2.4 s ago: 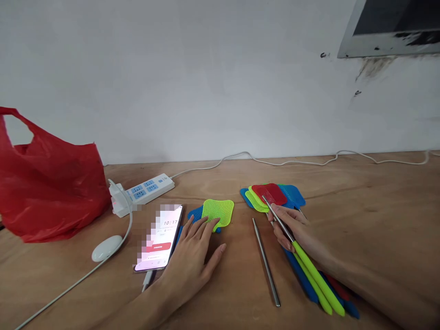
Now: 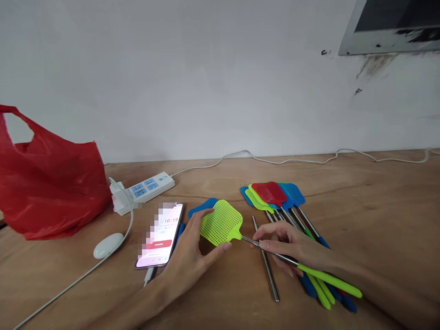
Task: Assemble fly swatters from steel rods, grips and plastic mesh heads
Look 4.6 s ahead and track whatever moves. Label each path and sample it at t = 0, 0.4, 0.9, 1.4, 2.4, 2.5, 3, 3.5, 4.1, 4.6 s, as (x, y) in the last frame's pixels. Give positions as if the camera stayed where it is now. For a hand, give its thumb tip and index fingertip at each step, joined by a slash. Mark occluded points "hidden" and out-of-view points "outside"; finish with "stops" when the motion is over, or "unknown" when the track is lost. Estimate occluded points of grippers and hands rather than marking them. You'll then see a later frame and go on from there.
steel rod with lime green grip: (298, 266) (298, 269) (298, 271) (300, 257) (269, 237) (267, 236) (256, 236) (288, 249) (285, 250) (289, 268)
lime green mesh head: (221, 223) (219, 220) (218, 224) (231, 200) (289, 174) (282, 172) (283, 174) (261, 178) (271, 193) (270, 194)
steel rod: (265, 259) (265, 259) (265, 259) (265, 259) (253, 251) (249, 248) (249, 248) (248, 247) (247, 247) (249, 259)
left hand: (226, 241)/(215, 213) (223, 237)/(213, 210) (212, 225)/(208, 203) (206, 217)/(202, 198) (234, 267)/(244, 261) (234, 267)/(243, 265) (231, 266)/(239, 267) (233, 271)/(255, 263) (233, 267)/(249, 265) (220, 246)/(221, 221)
right hand: (256, 243)/(253, 250) (255, 244)/(254, 248) (254, 246)/(254, 249) (260, 224)/(263, 235) (277, 197)/(274, 204) (275, 199)/(270, 203) (272, 202)/(268, 209) (266, 207)/(272, 214) (272, 212)/(271, 213) (269, 243)/(251, 243)

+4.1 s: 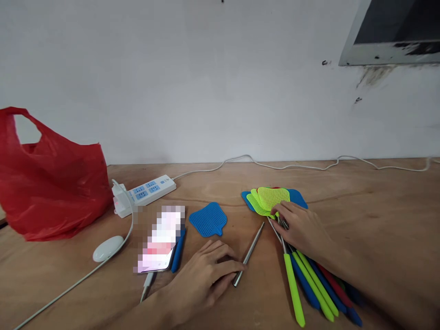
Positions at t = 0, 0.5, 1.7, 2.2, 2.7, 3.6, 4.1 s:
steel rod: (249, 254) (250, 266) (270, 268) (270, 264) (273, 233) (264, 230) (261, 242)
blue grip: (178, 250) (178, 250) hidden (216, 247) (217, 258) (219, 260) (222, 265)
left hand: (234, 274)/(251, 273) (221, 252)/(222, 226) (189, 242)/(204, 234) (218, 248)/(225, 240) (224, 257)/(228, 256) (229, 257)/(229, 258) (236, 264)/(233, 261)
right hand: (274, 218)/(273, 219) (271, 249)/(252, 250) (263, 263)/(273, 262) (265, 257)/(275, 261) (267, 231)/(277, 237) (271, 223)/(266, 227) (261, 244)/(262, 237)

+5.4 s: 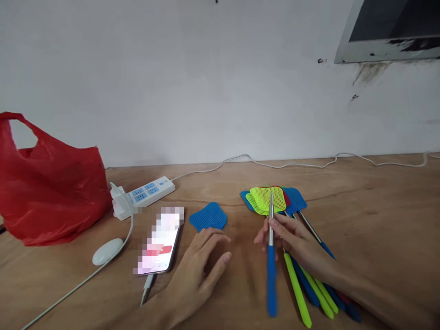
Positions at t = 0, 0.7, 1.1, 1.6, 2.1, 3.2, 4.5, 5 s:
steel rod: (271, 226) (267, 231) (264, 236) (259, 253) (259, 251) (263, 250) (263, 256) (264, 257)
blue grip: (272, 281) (309, 276) (311, 278) (319, 286) (320, 283) (329, 282) (329, 294) (331, 298)
blue mesh head: (208, 218) (222, 235) (222, 233) (222, 228) (222, 228) (215, 234) stops
left hand: (228, 255)/(232, 246) (225, 255)/(219, 226) (223, 249)/(217, 225) (221, 240)/(218, 225) (221, 239)/(217, 227) (205, 220)/(205, 217) (212, 226)/(206, 209) (210, 222)/(204, 207)
right hand: (267, 221)/(263, 234) (261, 227)/(255, 219) (260, 234)/(252, 225) (259, 261)/(247, 247) (259, 257)/(249, 247) (263, 259)/(254, 248) (258, 259)/(252, 255) (256, 258)/(254, 248)

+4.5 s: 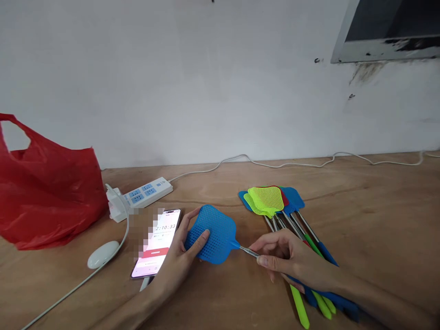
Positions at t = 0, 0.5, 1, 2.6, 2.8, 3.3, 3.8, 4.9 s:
steel rod: (260, 258) (261, 258) (266, 239) (249, 241) stops
blue grip: (326, 295) (328, 299) (274, 296) (269, 291) stops
blue mesh head: (212, 235) (214, 234) (256, 189) (234, 205) stops
blue mesh head: (294, 199) (294, 199) (294, 199) (294, 199) (295, 194) (261, 178) (260, 182) (285, 211)
steel rod: (309, 226) (309, 226) (309, 226) (309, 226) (311, 219) (288, 219) (266, 242) (242, 258)
blue grip: (329, 256) (329, 256) (329, 256) (329, 256) (355, 271) hidden hidden (208, 306)
left hand: (209, 228)/(203, 210) (206, 223)/(201, 208) (208, 225)/(211, 217) (225, 259)/(230, 263) (225, 259)/(230, 263) (224, 260)/(228, 265) (225, 260)/(228, 265) (239, 277)/(229, 287)
right hand: (254, 260)/(250, 256) (253, 259)/(251, 250) (258, 228)/(254, 234) (306, 223)/(316, 229) (309, 218)/(318, 224) (283, 214)/(291, 213) (266, 210)/(265, 227) (257, 238)/(253, 238)

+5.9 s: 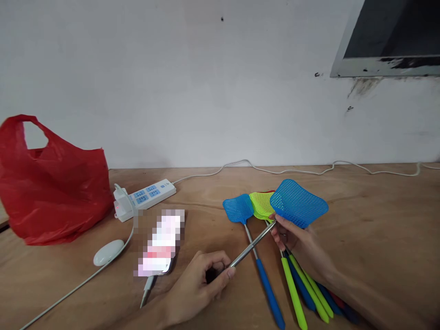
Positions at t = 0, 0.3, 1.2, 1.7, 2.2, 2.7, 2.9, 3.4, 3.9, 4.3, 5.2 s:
blue mesh head: (298, 204) (308, 199) (298, 207) (316, 209) (272, 189) (249, 207) (240, 219) (233, 231) (237, 237) (223, 232) (214, 228)
steel rod: (253, 245) (261, 236) (253, 237) (260, 246) (306, 263) (300, 272) (302, 272) (305, 273) (303, 270) (302, 269) (293, 274)
blue grip: (212, 276) (222, 269) (220, 262) (229, 270) (213, 250) (206, 248) (203, 246) (203, 248) (201, 241) (198, 235) (193, 237)
left hand: (238, 268)/(225, 286) (234, 267)/(228, 278) (230, 259)/(227, 273) (229, 258)/(221, 288) (218, 250)/(217, 245) (205, 248)/(209, 239) (204, 246)/(207, 242) (203, 249)/(208, 244) (222, 263)/(235, 248) (222, 257)/(227, 237) (222, 257)/(225, 238)
right hand: (276, 215)/(270, 220) (291, 205)/(285, 212) (274, 220)/(262, 228) (277, 225)/(274, 231) (278, 210)/(284, 233) (266, 234)/(277, 252) (266, 243)/(281, 260) (263, 241)/(283, 265) (264, 230)/(280, 253) (265, 230)/(281, 251) (267, 225)/(274, 245)

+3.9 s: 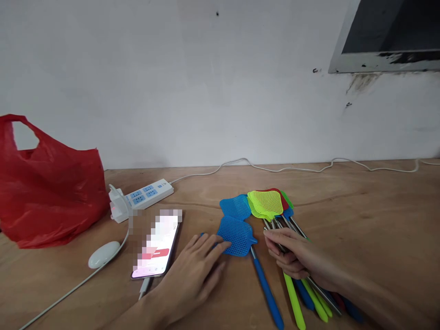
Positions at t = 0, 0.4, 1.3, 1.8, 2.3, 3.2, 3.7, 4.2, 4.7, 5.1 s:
blue mesh head: (235, 237) (220, 232) (212, 228) (207, 227) (201, 222) (197, 226) stops
steel rod: (302, 270) (301, 270) (291, 274) (292, 274) (293, 274) (293, 274) (293, 275) (305, 274) (263, 260) (255, 269)
blue grip: (198, 241) (195, 235) (190, 238) (187, 237) (185, 239) (180, 244) (178, 242) (174, 254) stops
left hand: (220, 263)/(234, 248) (220, 258)/(225, 237) (220, 257)/(223, 238) (220, 256)/(224, 235) (213, 249)/(209, 245) (216, 256)/(212, 260) (208, 248)/(199, 252) (221, 261)/(217, 270) stops
right hand: (262, 230)/(279, 253) (262, 229)/(279, 251) (265, 225)/(272, 244) (265, 225)/(273, 247) (264, 226)/(273, 249) (264, 226)/(273, 249) (264, 226)/(272, 248) (269, 218)/(270, 243) (261, 229)/(250, 226) (252, 247)/(257, 208)

